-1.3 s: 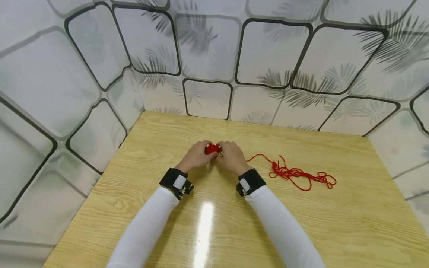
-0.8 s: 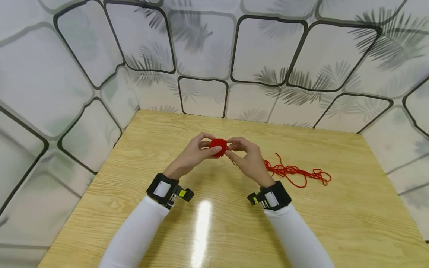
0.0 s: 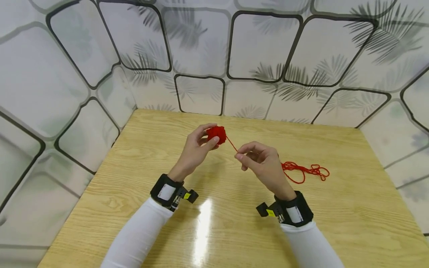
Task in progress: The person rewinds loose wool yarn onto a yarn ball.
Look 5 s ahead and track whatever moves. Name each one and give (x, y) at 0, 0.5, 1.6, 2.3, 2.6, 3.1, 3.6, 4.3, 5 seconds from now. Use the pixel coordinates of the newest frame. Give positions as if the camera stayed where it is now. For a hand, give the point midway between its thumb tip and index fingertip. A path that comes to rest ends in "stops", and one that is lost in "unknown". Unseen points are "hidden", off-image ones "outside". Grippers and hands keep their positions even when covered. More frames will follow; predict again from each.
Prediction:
red yarn ball: (217, 136) (226, 135) (231, 139) (241, 154) (239, 167) (232, 145) (230, 132) (240, 170) (232, 139)
left hand: (217, 132) (223, 132) (229, 135) (240, 147) (241, 162) (232, 140) (226, 128) (240, 163) (231, 136)
right hand: (238, 156) (231, 166) (239, 158) (246, 155) (250, 146) (246, 152) (241, 163) (251, 149) (240, 156)

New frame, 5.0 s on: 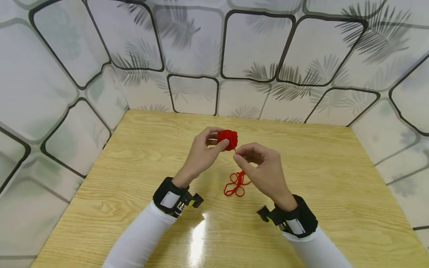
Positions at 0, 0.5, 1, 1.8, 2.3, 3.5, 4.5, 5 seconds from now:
red yarn ball: (227, 140) (228, 143) (233, 179) (227, 141) (227, 161) (224, 137) (226, 166) (220, 141)
left hand: (226, 136) (225, 136) (236, 175) (223, 138) (227, 152) (218, 134) (228, 163) (218, 139)
right hand: (236, 157) (233, 173) (246, 151) (234, 163) (240, 157) (238, 168) (248, 149) (237, 161)

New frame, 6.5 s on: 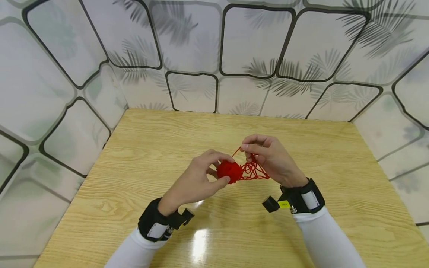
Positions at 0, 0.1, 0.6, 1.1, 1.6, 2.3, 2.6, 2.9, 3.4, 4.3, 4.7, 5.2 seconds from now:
red yarn ball: (229, 171) (227, 167) (216, 138) (216, 136) (229, 181) (223, 153) (220, 144) (218, 144) (222, 180) (215, 148) (210, 141) (217, 167)
left hand: (232, 170) (230, 167) (215, 137) (209, 132) (229, 171) (224, 152) (218, 144) (212, 139) (220, 169) (211, 144) (203, 138) (214, 158)
right hand: (243, 146) (243, 146) (236, 160) (237, 170) (246, 153) (245, 161) (239, 173) (235, 178) (242, 163) (231, 172) (230, 177) (241, 160)

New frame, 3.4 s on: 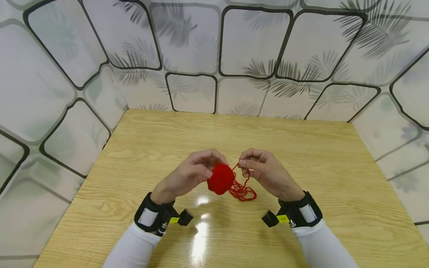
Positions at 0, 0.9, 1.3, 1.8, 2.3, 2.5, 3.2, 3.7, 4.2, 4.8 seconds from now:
red yarn ball: (221, 179) (214, 147) (209, 140) (217, 167) (226, 169) (219, 157) (208, 143) (215, 164) (226, 172) (211, 146)
left hand: (220, 168) (211, 144) (202, 138) (213, 157) (225, 165) (219, 155) (202, 140) (210, 156) (224, 167) (205, 142)
right hand: (241, 162) (230, 171) (230, 176) (241, 160) (236, 152) (231, 156) (225, 174) (237, 160) (231, 155) (217, 168)

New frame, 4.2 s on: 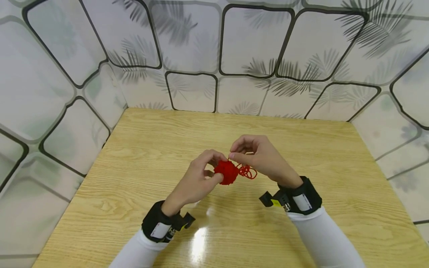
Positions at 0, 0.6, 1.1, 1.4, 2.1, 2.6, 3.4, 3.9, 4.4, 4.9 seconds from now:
red yarn ball: (226, 172) (211, 146) (204, 144) (211, 154) (231, 174) (217, 150) (206, 151) (226, 193) (221, 162) (207, 143)
left hand: (224, 167) (205, 141) (195, 139) (203, 149) (231, 174) (214, 149) (198, 145) (223, 185) (219, 159) (199, 140)
right hand: (231, 155) (217, 167) (223, 170) (233, 162) (236, 150) (231, 163) (237, 172) (249, 153) (232, 169) (230, 182)

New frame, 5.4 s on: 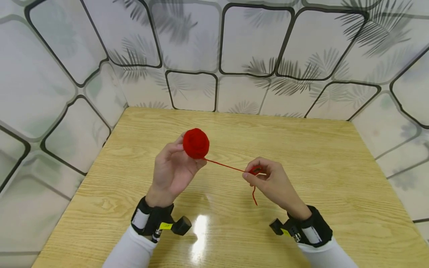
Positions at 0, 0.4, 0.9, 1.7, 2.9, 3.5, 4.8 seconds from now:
red yarn ball: (196, 144) (211, 181) (232, 185) (210, 146) (213, 162) (228, 180) (206, 137)
left hand: (189, 140) (207, 169) (228, 179) (206, 143) (207, 153) (226, 172) (199, 135)
right hand: (244, 173) (254, 158) (250, 143) (224, 171) (240, 165) (246, 147) (229, 175)

